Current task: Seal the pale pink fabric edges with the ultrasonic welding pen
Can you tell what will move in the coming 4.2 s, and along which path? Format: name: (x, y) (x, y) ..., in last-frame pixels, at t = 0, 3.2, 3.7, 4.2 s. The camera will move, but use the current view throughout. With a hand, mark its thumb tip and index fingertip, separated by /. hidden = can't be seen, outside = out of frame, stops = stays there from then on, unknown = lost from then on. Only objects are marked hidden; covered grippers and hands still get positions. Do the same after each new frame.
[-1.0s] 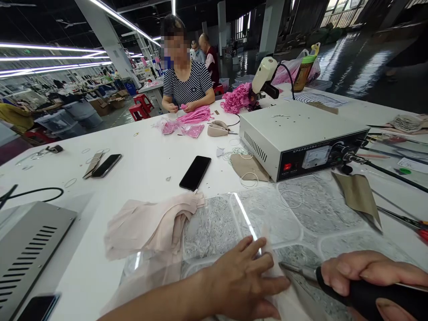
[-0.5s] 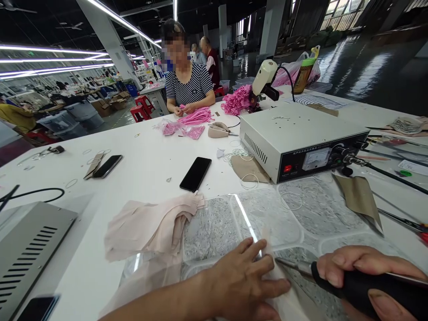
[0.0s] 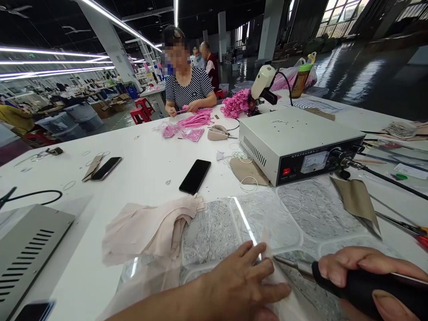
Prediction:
pale pink fabric piece: (164, 278) (184, 265) (188, 267) (222, 259)

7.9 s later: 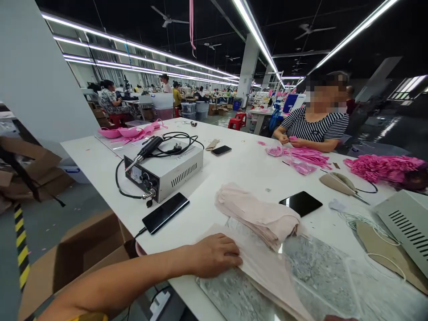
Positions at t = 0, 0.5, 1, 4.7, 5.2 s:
pale pink fabric piece: (257, 265) (269, 274) (287, 226) hidden hidden
left hand: (232, 266)/(238, 266) (287, 306)/(293, 285) (230, 206)/(238, 208) unknown

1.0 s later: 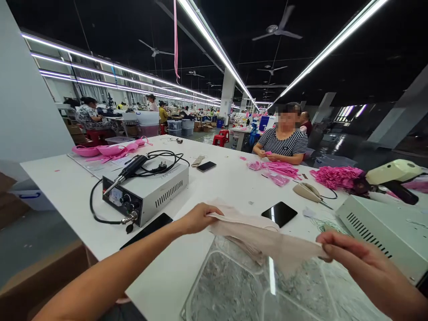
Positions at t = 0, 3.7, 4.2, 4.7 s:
right hand: (316, 243)/(314, 254) outside outside outside

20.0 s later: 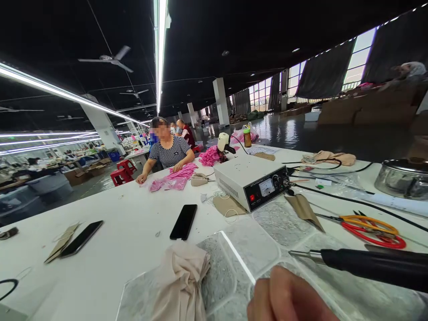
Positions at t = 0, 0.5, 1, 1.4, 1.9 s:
stack of pale pink fabric: (179, 285) (182, 299) outside outside outside

